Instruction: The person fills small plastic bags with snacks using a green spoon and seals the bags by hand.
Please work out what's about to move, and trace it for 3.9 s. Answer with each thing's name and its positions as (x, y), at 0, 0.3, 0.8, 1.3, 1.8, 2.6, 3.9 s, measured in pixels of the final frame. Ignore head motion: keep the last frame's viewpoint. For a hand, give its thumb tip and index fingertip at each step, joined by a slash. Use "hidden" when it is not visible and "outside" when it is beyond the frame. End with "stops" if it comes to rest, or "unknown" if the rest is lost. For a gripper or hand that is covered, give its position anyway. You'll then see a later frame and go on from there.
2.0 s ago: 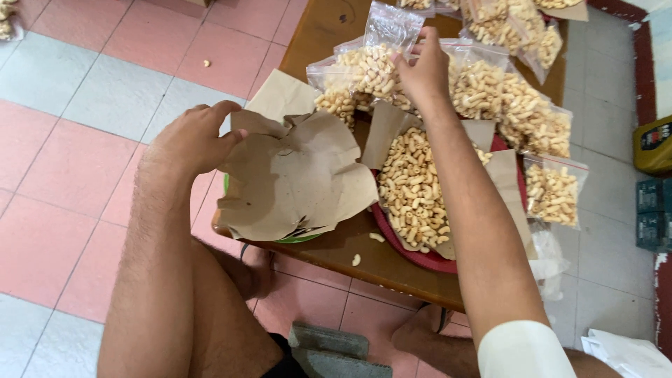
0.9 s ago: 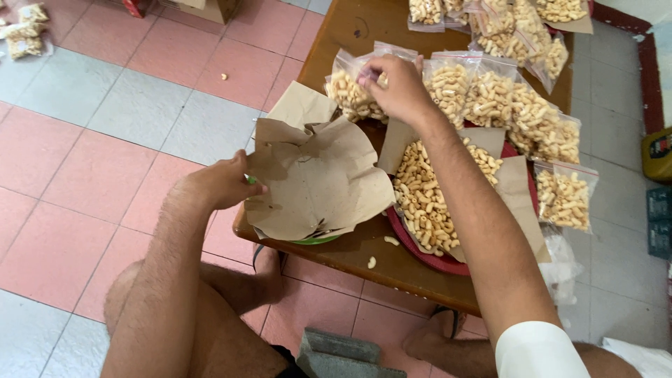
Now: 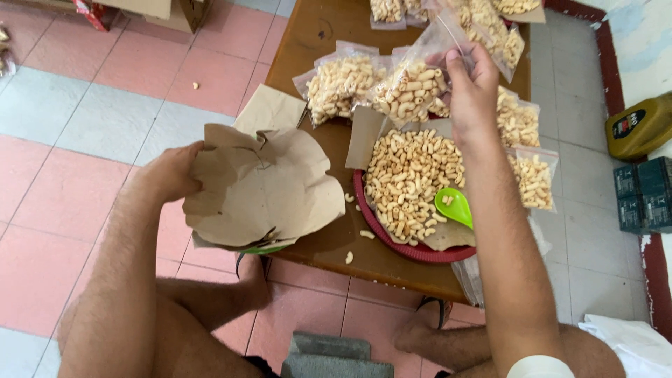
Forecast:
green bowl lined with brown paper: (265, 189) (261, 199) (264, 204) (261, 202) (263, 203) (263, 205) (269, 202)
filled snack bag: (412, 84) (357, 103) (327, 130) (324, 131) (324, 131) (324, 131) (328, 121)
filled snack bag: (351, 79) (351, 79) (351, 79) (351, 79) (325, 68) (302, 48) (267, 88)
left hand: (190, 186)/(211, 150) (191, 188)/(215, 155) (197, 205)/(210, 156) (222, 173)/(208, 163) (223, 177)/(209, 165) (233, 173)/(215, 160) (237, 176)/(219, 157)
right hand: (454, 54)/(449, 51) (368, 67)/(367, 65) (327, 110)/(321, 94) (329, 81)/(343, 44) (309, 85)/(332, 50) (309, 67)/(308, 43) (326, 144)/(335, 118)

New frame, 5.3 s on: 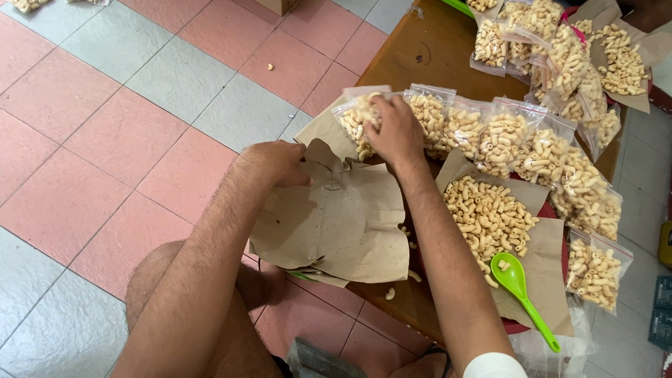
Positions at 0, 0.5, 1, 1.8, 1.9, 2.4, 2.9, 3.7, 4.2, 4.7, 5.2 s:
green bowl lined with brown paper: (331, 218) (331, 219) (330, 217) (328, 221) (331, 221) (327, 216) (329, 219) (331, 221) (328, 213) (336, 202) (342, 187)
filled snack bag: (361, 119) (358, 127) (366, 138) (366, 138) (366, 138) (358, 133) (354, 132) (369, 107) stops
filled snack bag: (393, 115) (393, 115) (393, 115) (406, 111) (407, 114) (420, 117) stops
left hand: (307, 181)/(298, 158) (308, 182)/(298, 159) (308, 181)/(298, 160) (315, 181)/(302, 160) (315, 179)/(302, 160) (314, 181)/(300, 159) (312, 184)/(302, 159) (309, 181)/(296, 157) (304, 188)/(286, 168) (335, 197)/(290, 192) (325, 179)/(286, 140)
right hand: (365, 129)/(369, 107) (351, 140)/(360, 111) (395, 116)/(420, 89) (389, 116)/(391, 103) (395, 114)/(399, 93) (349, 151)/(359, 112) (352, 151)/(361, 110) (357, 104)/(390, 64) (404, 217)/(404, 202) (397, 234)/(412, 217) (400, 234)/(413, 220)

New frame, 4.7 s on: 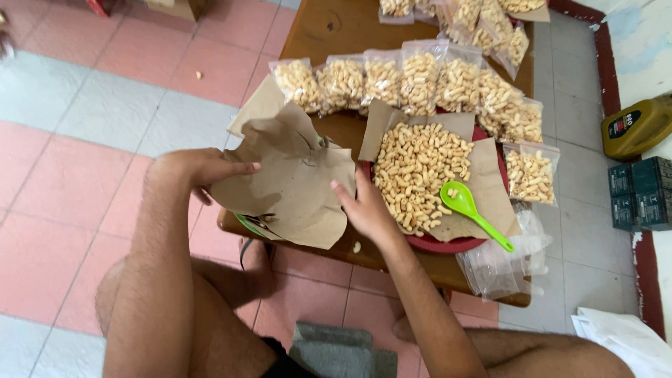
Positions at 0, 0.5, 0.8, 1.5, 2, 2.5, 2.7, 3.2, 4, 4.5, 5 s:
green bowl lined with brown paper: (284, 178) (287, 164) (268, 150) stops
clear plastic glove: (530, 239) (530, 239) (530, 239) (530, 239) (534, 235) (539, 238) (539, 238) (561, 256) (611, 266) (597, 284) (648, 276)
left hand: (263, 167)/(229, 177) (258, 157)/(214, 132) (244, 142)/(201, 107) (266, 147)/(226, 133) (377, 184)/(390, 140) (393, 183)/(409, 148) (392, 183)/(406, 148) (423, 221)/(433, 206) (521, 280)/(519, 280) (525, 286)/(541, 283) (495, 292)/(517, 278)
right hand: (335, 187)/(351, 170) (335, 185)/(350, 172) (318, 192)/(330, 179) (530, 226)/(526, 211) (527, 253)/(542, 245) (490, 262)/(504, 257) (504, 260)/(508, 251) (581, 274)/(591, 261) (629, 295)/(631, 266) (621, 305)/(617, 283) (662, 306)/(662, 282)

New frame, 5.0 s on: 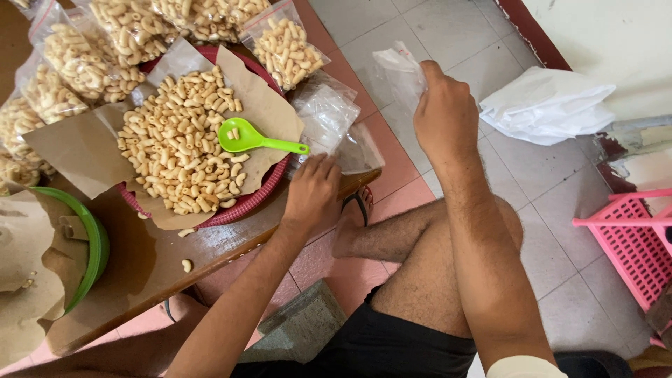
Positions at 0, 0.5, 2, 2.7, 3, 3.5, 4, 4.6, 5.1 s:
clear plastic glove: (402, 76) (340, 116) (148, 163) stops
clear empty zip bag: (352, 152) (277, 223) (76, 171) (90, 168) (103, 182) (124, 196) (134, 200) (114, 202) (102, 200)
left hand: (330, 192)/(337, 164) (240, 203)/(248, 200) (74, 199)/(91, 192) (95, 192)/(97, 185) (135, 207)/(58, 161) (153, 218)/(96, 165) (171, 214)/(92, 154) (144, 214)/(51, 155) (119, 205)/(81, 169)
right hand: (435, 93)/(421, 69) (349, 170)/(326, 153) (123, 193)/(129, 163) (135, 170)/(119, 172) (132, 169)/(124, 167) (125, 189)/(122, 186) (138, 186)/(130, 184) (136, 179)/(136, 178) (202, 137)/(204, 129)

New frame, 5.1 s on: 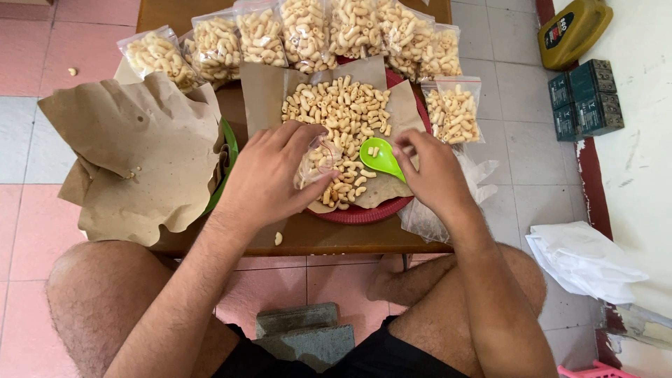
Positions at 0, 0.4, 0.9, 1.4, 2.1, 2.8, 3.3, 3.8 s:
green plastic spoon: (388, 163) (390, 163) (359, 139) (408, 128) (391, 155) (389, 142) (350, 161) (366, 147)
clear empty zip bag: (317, 164) (293, 176) (285, 168) (289, 157) (291, 167) (288, 172) (304, 167) (312, 169)
left hand: (329, 176)/(321, 132) (305, 129)/(323, 113) (326, 158)/(307, 126) (309, 182)/(301, 126) (314, 187)/(301, 142) (322, 186)/(302, 140) (332, 179)/(306, 131) (347, 169)/(328, 128)
right hand: (393, 152)/(393, 145) (405, 182)/(408, 172) (384, 162)/(372, 146) (428, 157)/(420, 138) (410, 172)/(396, 167) (418, 167)/(399, 157) (377, 184)/(365, 171) (398, 171)/(384, 154)

